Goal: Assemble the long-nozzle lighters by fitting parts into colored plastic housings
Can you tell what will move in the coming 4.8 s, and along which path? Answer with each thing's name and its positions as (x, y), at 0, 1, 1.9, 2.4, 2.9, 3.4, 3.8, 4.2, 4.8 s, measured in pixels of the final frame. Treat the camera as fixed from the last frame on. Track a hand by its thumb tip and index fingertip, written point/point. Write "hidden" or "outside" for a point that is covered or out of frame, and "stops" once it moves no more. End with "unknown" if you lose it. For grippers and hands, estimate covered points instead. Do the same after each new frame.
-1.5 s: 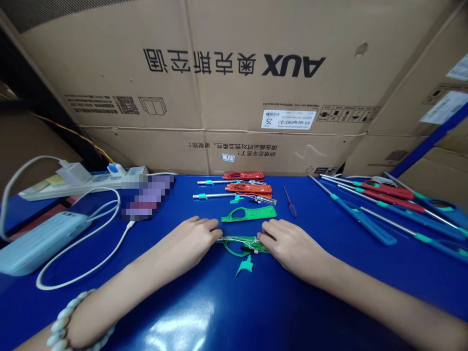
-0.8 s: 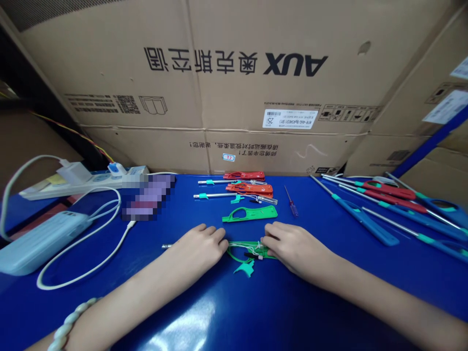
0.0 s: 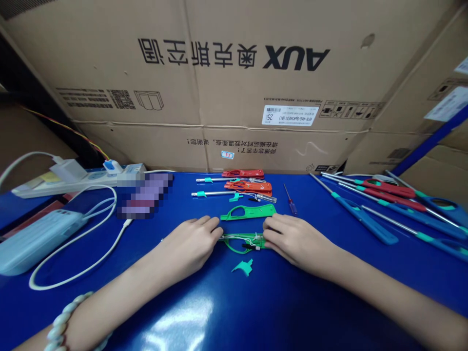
left hand: (215, 236)/(214, 244) (227, 245)/(237, 240) (234, 243)/(241, 240) (237, 245)/(241, 239) (234, 242)/(239, 239) (230, 239)/(235, 242) (232, 240)/(233, 242) (232, 241)/(234, 242) (230, 243)/(241, 238)
right hand: (265, 240)/(268, 243) (255, 250)/(253, 244) stops

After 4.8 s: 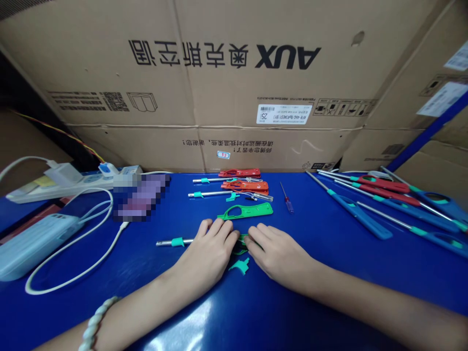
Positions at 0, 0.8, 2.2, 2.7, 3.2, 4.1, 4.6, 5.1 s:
teal plastic trigger: (241, 265) (241, 265) (241, 265) (241, 265) (241, 265) (239, 253) (239, 244) (239, 242)
left hand: (226, 243)/(237, 237) (228, 248)/(236, 240) (229, 238)/(232, 244) (229, 237)/(232, 244) (230, 238)/(233, 245) (235, 253)/(240, 255) (237, 242)/(239, 242) (237, 239)/(239, 238)
right hand: (251, 247)/(249, 246) (252, 246)/(249, 244) (255, 240)/(254, 245) stops

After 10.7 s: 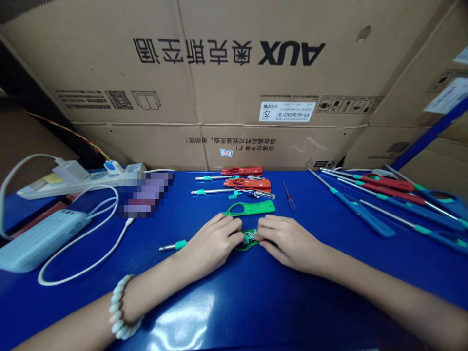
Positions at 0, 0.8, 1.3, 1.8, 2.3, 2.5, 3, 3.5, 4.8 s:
green housing cover half: (249, 208) (249, 208) (249, 208) (246, 210) (244, 209) (245, 209) (247, 206) (251, 210) (254, 233)
left hand: (240, 235)/(239, 244) (243, 244)/(239, 246) (243, 242)/(243, 244) (223, 211)/(227, 207) (223, 227)/(223, 231) (222, 230)/(222, 235) (224, 225)/(222, 231) (221, 209)/(224, 208) (228, 228)/(232, 226)
right hand: (261, 241)/(259, 247) (276, 249)/(261, 250) (272, 204)/(264, 201) (265, 207)/(265, 204) (265, 205)/(266, 207) (264, 206)/(265, 207) (271, 202)/(269, 207) (280, 207)/(274, 212) (279, 244)/(272, 233)

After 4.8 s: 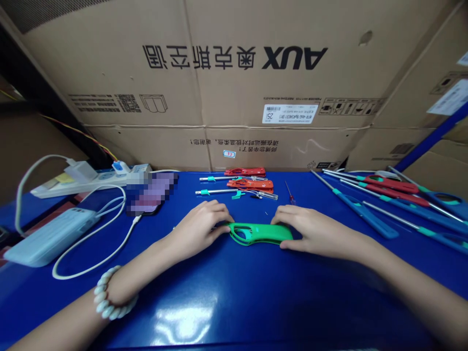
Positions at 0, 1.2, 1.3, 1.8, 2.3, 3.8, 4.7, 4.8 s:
green lighter body with metal nozzle: (252, 237) (252, 238) (252, 238) (252, 231) (252, 225) (252, 235) (264, 219) (265, 217)
green housing cover half: (257, 232) (256, 235) (256, 235) (256, 227) (255, 221) (255, 232) (264, 217) (264, 215)
left hand: (232, 228)/(236, 225) (230, 231)/(234, 230) (230, 231)/(234, 230) (231, 228)/(232, 226) (232, 224)/(233, 225) (244, 233)/(241, 232) (224, 224)/(221, 208) (218, 219)/(214, 212)
right hand: (282, 244)/(275, 232) (274, 241)/(274, 236) (273, 241)/(274, 236) (272, 235)/(273, 230) (273, 226)/(272, 227) (258, 241)/(267, 237) (266, 223)/(274, 224) (268, 222)/(276, 223)

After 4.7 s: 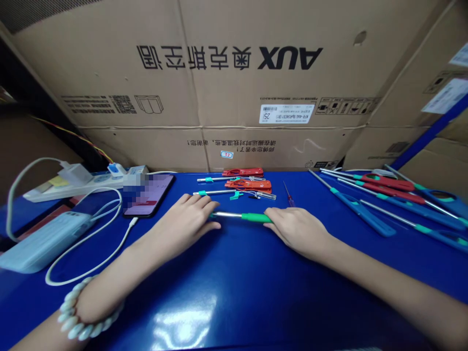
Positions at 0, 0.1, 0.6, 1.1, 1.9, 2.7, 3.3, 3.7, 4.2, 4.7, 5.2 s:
green lighter body with metal nozzle: (262, 219) (263, 218) (259, 223) (254, 234) (251, 239) (248, 234) (248, 236) (248, 242) (250, 244) (247, 235) (246, 230)
green housing cover half: (262, 217) (262, 216) (259, 221) (254, 232) (251, 237) (251, 232) (252, 236) (253, 241) (256, 243) (252, 234) (250, 229)
tiny metal screw: (265, 213) (265, 213) (265, 213) (265, 213) (265, 213) (265, 213) (265, 213) (265, 213) (264, 215) (263, 219) (260, 227)
left hand: (222, 225)/(219, 209) (216, 220)/(211, 213) (218, 225)/(213, 227) (231, 232)/(229, 238) (238, 240)/(230, 244) (241, 236)/(239, 231) (242, 241)/(249, 231) (240, 246)/(252, 235) (242, 247)/(254, 240) (241, 240)/(248, 232) (238, 235)/(245, 227)
right hand: (265, 224)/(273, 225) (266, 222)/(274, 223) (263, 229)/(270, 227) (260, 242)/(268, 239) (267, 235)/(265, 241) (256, 244)/(257, 231) (255, 254)/(259, 233) (271, 211)/(269, 214) (265, 212)/(265, 217) (263, 215)/(264, 221) (258, 224)/(262, 230)

